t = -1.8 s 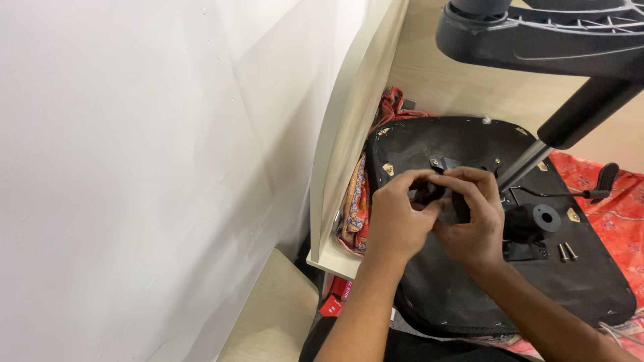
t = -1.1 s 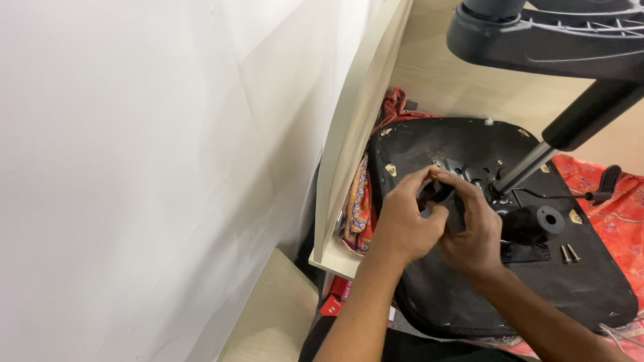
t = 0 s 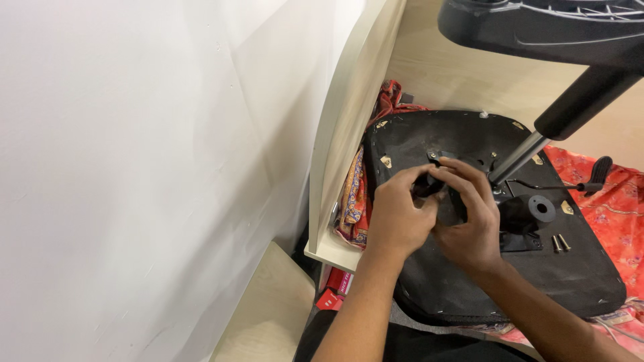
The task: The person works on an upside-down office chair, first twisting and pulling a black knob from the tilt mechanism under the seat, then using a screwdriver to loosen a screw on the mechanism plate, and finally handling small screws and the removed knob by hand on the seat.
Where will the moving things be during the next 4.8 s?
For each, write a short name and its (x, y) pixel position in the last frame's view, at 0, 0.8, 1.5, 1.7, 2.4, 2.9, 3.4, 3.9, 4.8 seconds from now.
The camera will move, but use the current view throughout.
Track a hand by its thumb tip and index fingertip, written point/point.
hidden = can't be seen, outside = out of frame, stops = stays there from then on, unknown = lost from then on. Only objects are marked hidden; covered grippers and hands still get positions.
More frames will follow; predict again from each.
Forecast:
left hand: (442, 192)/(433, 164) (440, 193)/(434, 157) (440, 203)/(420, 182) (433, 195)/(427, 157) (442, 205)/(424, 176) (439, 205)/(420, 183) (440, 204)/(419, 178) (442, 202)/(420, 179) (444, 204)/(422, 161)
right hand: (430, 206)/(437, 173) (429, 201)/(438, 168) (415, 199)/(425, 174) (424, 205)/(432, 168) (417, 207)/(423, 178) (418, 205)/(420, 175) (415, 204)/(420, 179) (420, 205)/(424, 176) (427, 203)/(437, 176)

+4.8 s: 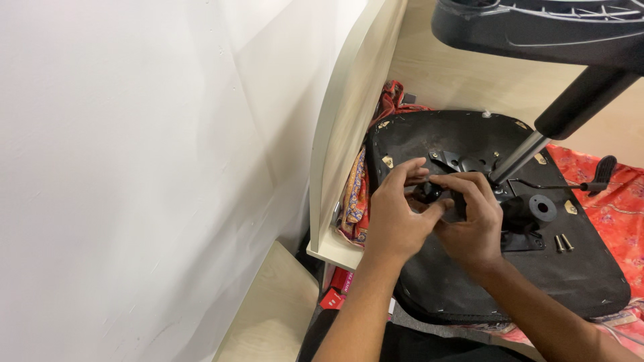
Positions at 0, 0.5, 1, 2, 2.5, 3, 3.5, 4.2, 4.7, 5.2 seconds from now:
black plastic knob: (428, 192) (431, 189) (434, 184) (429, 174) (428, 169) (431, 172) (431, 176) (428, 178) stops
left hand: (445, 202)/(423, 160) (443, 197)/(424, 158) (444, 195)/(435, 161) (445, 188)/(431, 151) (437, 174)/(430, 143) (443, 179)/(433, 147) (446, 183)/(432, 151) (443, 184)/(426, 152) (439, 187)/(424, 159) (442, 187)/(427, 162)
right hand: (428, 202)/(438, 175) (432, 199)/(439, 171) (432, 198)/(440, 165) (424, 188)/(438, 158) (433, 184)/(433, 152) (432, 185)/(436, 154) (440, 188)/(437, 156) (428, 197)/(434, 162) (432, 200)/(434, 164) (439, 191)/(438, 164)

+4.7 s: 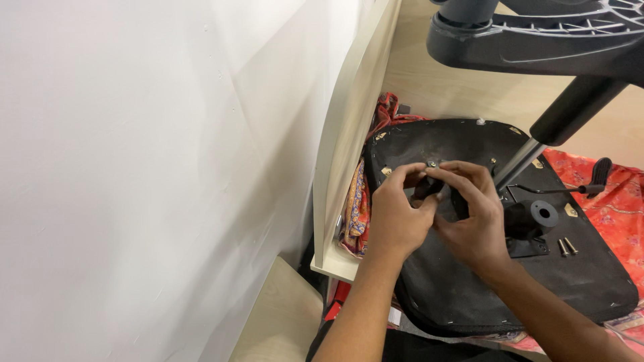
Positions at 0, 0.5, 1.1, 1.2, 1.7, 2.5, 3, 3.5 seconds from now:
left hand: (440, 195)/(423, 167) (443, 195)/(427, 170) (444, 194)/(420, 173) (439, 187)/(422, 150) (442, 181)/(426, 147) (446, 190)/(436, 163) (437, 190)/(430, 164) (438, 191)/(429, 160)
right hand: (434, 208)/(434, 172) (440, 198)/(438, 171) (427, 206)/(437, 165) (431, 205)/(436, 165) (426, 202)/(428, 161) (432, 194)/(439, 165) (434, 199)/(438, 162) (430, 204)/(434, 161)

